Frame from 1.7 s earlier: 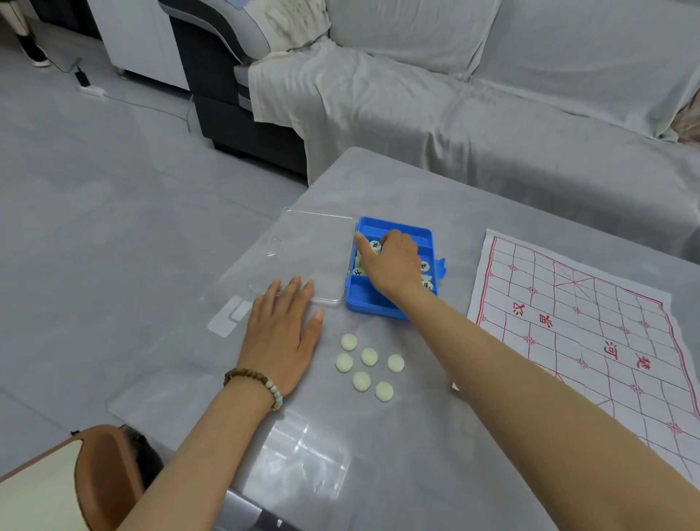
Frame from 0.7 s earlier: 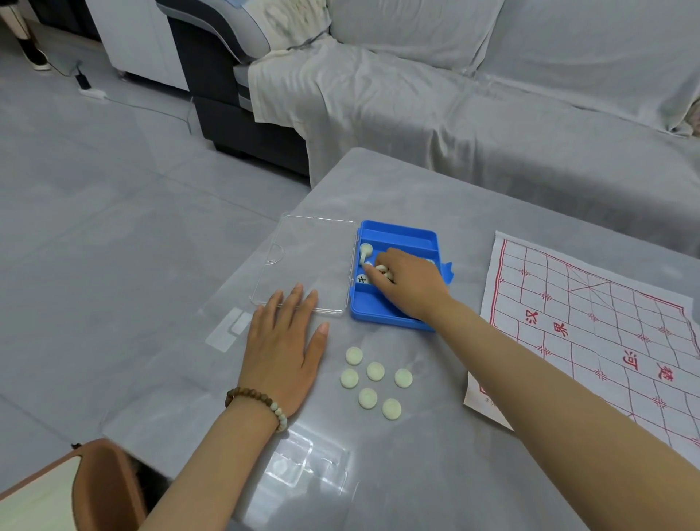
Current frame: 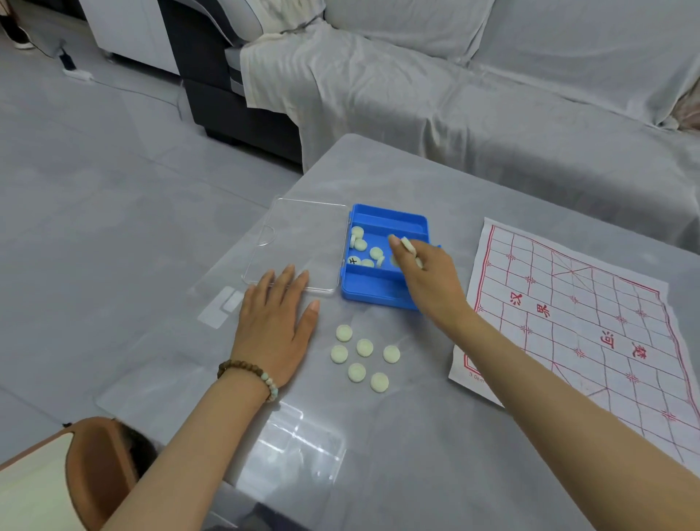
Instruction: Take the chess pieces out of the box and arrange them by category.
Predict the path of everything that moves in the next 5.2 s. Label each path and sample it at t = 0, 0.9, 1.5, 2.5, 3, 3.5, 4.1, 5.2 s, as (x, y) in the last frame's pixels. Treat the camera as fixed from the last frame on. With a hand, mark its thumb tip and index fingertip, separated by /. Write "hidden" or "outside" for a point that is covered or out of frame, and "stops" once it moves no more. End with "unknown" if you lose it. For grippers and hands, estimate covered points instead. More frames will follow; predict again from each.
first handful of chess pieces: (412, 252) (400, 333) hidden hidden hidden hidden hidden hidden
second handful of chess pieces: hidden hidden hidden (383, 258) (379, 256) (366, 247) (370, 253) (390, 313)
left hand: (313, 302)/(304, 267) (310, 301)/(304, 270) (312, 302)/(303, 268) (308, 294)/(306, 267) (312, 297)/(305, 266) (312, 295)/(306, 265) (315, 295)/(306, 264) (313, 279)/(310, 252)
right hand: (391, 237)/(412, 269) (379, 336)/(390, 315) (349, 365)/(354, 310) (378, 269)/(397, 264) (383, 255)/(403, 255) (347, 240)/(369, 241) (347, 252)/(369, 267) (363, 303)/(379, 316)

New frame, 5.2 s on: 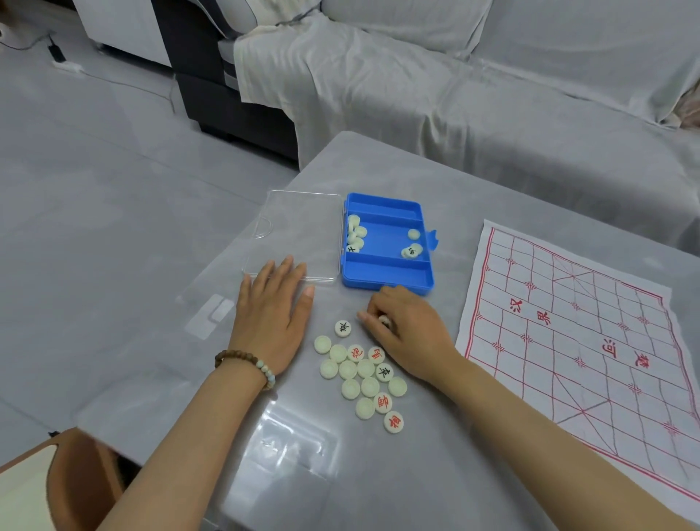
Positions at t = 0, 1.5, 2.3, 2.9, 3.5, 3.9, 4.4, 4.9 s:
third handful of chess pieces: (355, 234) (356, 233) (363, 241) (369, 241) (394, 324) (391, 333) (397, 347) hidden
right hand: (358, 312)/(375, 325) (337, 229)/(353, 225) (342, 233)/(353, 249) (352, 228)/(368, 249) (376, 308)/(389, 324) (384, 350)/(380, 304) (385, 353)/(386, 303) (376, 334)/(377, 287)

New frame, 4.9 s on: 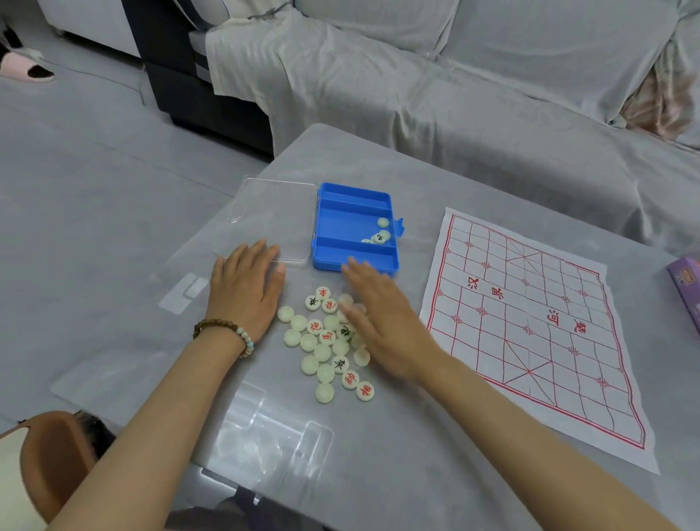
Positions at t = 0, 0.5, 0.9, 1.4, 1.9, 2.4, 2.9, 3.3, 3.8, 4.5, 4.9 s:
fourth handful of chess pieces: (380, 234) (362, 235) (350, 236) (330, 229) (369, 231) (374, 301) hidden hidden hidden hidden hidden
round chess piece with black character: hidden hidden hidden hidden hidden (383, 243) (383, 243) (384, 247) (384, 251) (361, 288) (361, 288)
left hand: (278, 264)/(275, 243) (278, 264)/(276, 241) (279, 266)/(276, 242) (280, 266)/(276, 242) (279, 264)/(276, 242) (279, 266)/(275, 245) (278, 264)/(275, 244) (279, 264)/(275, 243) (280, 262)/(276, 244) (245, 239)/(215, 223) (280, 203)/(311, 191)
right hand: (342, 304)/(343, 262) (350, 229)/(365, 225) (335, 233)/(354, 218) (315, 221)/(331, 238) (351, 211)/(364, 243) (365, 300)/(357, 279) (358, 331)/(354, 287) (361, 247)/(365, 223) (379, 248)/(372, 244) (396, 235)/(403, 222) (425, 222)/(407, 222)

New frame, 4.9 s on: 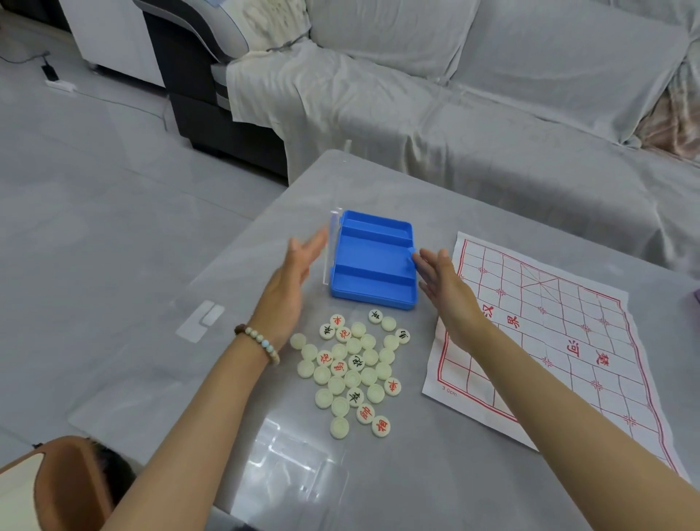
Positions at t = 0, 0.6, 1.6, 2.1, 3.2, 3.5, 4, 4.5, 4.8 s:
blue plastic box with clear lid: (373, 258) (392, 230) outside outside outside outside hidden hidden hidden
left hand: (297, 235)/(326, 221) (365, 242)/(336, 212) outside outside outside (494, 428)/(440, 348) (371, 463)/(354, 374) (331, 481)/(329, 411) (335, 481)/(333, 407)
right hand: (439, 250)/(421, 249) (427, 276)/(448, 241) outside outside outside (571, 447)/(548, 393) (482, 445)/(454, 391) (348, 455)/(330, 400) (354, 476)/(355, 448)

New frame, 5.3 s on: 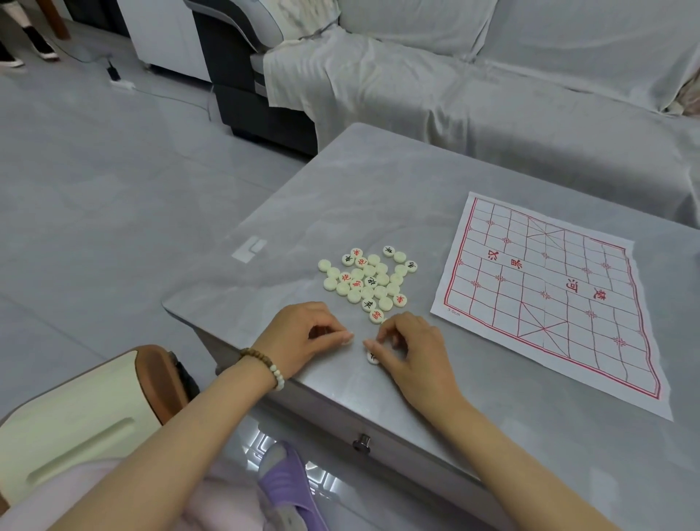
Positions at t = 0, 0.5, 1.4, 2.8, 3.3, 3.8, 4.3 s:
round chess piece with black character: (343, 340) (330, 334) stops
left hand: (352, 334)/(350, 336) (354, 316)/(347, 321) (354, 301)/(358, 291) (345, 284)/(349, 271) (334, 294)/(337, 279) (340, 289)/(339, 277) (319, 268)/(317, 264)
right hand: (363, 342)/(377, 344) (390, 307)/(383, 295) (395, 300)/(399, 303) (382, 282)/(384, 287) (356, 290)/(371, 285) (362, 285)/(368, 287) (340, 284)/(344, 283)

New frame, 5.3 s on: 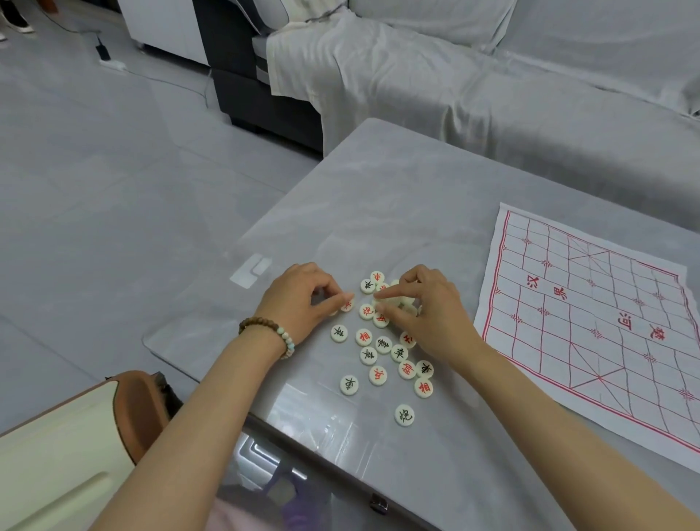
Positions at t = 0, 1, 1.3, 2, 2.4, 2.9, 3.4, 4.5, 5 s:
left hand: (354, 295)/(341, 304) (354, 280)/(356, 266) (356, 289)/(370, 277) (361, 288)/(369, 276) (369, 291)/(376, 272) (383, 293)/(391, 275) (389, 293)/(398, 277) (405, 285)/(405, 275) (415, 280)/(404, 287)
right hand: (374, 301)/(373, 292) (378, 301)/(389, 292) (377, 303)/(387, 293) (396, 292)/(393, 293) (393, 269)/(396, 273) (395, 295)/(410, 291) (398, 277)/(407, 283) (440, 303)/(424, 292) (440, 302)/(437, 301)

